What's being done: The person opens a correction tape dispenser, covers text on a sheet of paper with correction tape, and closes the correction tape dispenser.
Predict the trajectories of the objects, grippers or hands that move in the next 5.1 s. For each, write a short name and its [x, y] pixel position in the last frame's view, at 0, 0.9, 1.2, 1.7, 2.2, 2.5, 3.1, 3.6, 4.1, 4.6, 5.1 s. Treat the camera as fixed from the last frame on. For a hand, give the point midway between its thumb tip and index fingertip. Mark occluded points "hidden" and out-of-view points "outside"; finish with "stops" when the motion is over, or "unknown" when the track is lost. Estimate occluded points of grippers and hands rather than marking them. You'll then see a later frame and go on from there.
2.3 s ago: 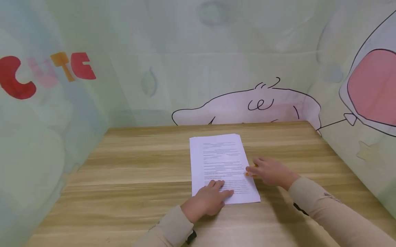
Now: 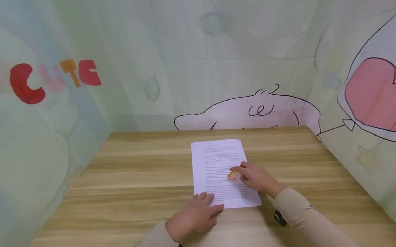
orange correction tape dispenser: [234, 176] [219, 177] [214, 181] [210, 184] [211, 185] [212, 185] [216, 184] [227, 169] [239, 173] [240, 179] [235, 182]
left hand: [213, 212] [212, 211] [212, 211] [212, 212] [213, 212] [213, 213] [213, 213] [213, 210] [227, 213] [233, 216] unknown
right hand: [228, 172] [213, 174] [208, 177] [204, 180] [205, 182] [206, 182] [209, 182] [220, 167] [232, 172] [233, 177] [229, 179]

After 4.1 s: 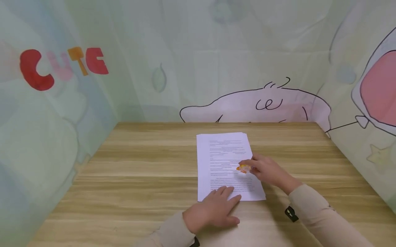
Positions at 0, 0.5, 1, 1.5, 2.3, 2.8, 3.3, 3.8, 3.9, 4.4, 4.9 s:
orange correction tape dispenser: [244, 167] [245, 174] [241, 177] [240, 177] [242, 178] [247, 177] [254, 177] [256, 177] [256, 177] [248, 171] [238, 173]
right hand: [237, 166] [238, 171] [234, 173] [233, 173] [235, 174] [240, 174] [246, 175] [248, 176] [248, 176] [241, 169] [232, 170]

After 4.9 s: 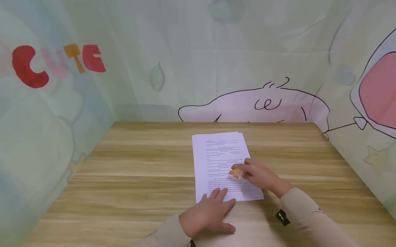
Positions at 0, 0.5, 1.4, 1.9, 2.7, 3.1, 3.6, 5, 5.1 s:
orange correction tape dispenser: [236, 173] [227, 180] [226, 182] [230, 181] [242, 175] [248, 174] [248, 175] [248, 180] [249, 179]
right hand: [230, 170] [222, 177] [220, 179] [225, 179] [236, 173] [241, 172] [241, 173] [242, 178] [243, 178]

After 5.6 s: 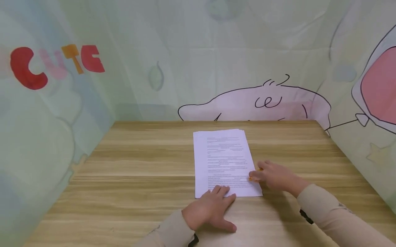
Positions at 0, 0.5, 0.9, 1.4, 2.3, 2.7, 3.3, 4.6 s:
orange correction tape dispenser: [254, 178] [250, 172] [244, 172] [227, 176] [213, 183] [213, 183] [217, 182] [243, 173]
left hand: [228, 211] [228, 210] [220, 211] stops
right hand: [246, 176] [244, 169] [237, 170] [221, 173] [204, 182] [206, 181] [211, 181] [236, 171]

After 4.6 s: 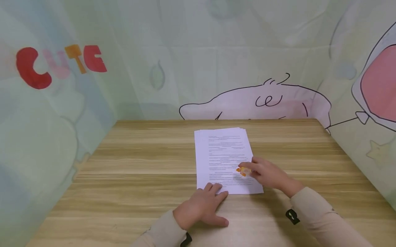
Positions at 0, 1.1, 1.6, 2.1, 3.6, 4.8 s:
orange correction tape dispenser: [244, 171] [243, 180] [242, 181] [243, 181] [257, 180] [241, 179]
right hand: [237, 169] [237, 176] [235, 177] [235, 178] [248, 180] [235, 175]

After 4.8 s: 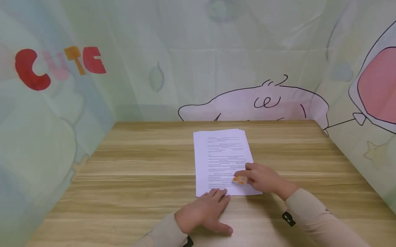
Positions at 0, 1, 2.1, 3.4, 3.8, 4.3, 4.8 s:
orange correction tape dispenser: [240, 180] [227, 185] [227, 185] [244, 184] [249, 183] [256, 184] [259, 183]
right hand: [234, 176] [220, 180] [219, 184] [236, 183] [242, 183] [250, 183] [252, 183]

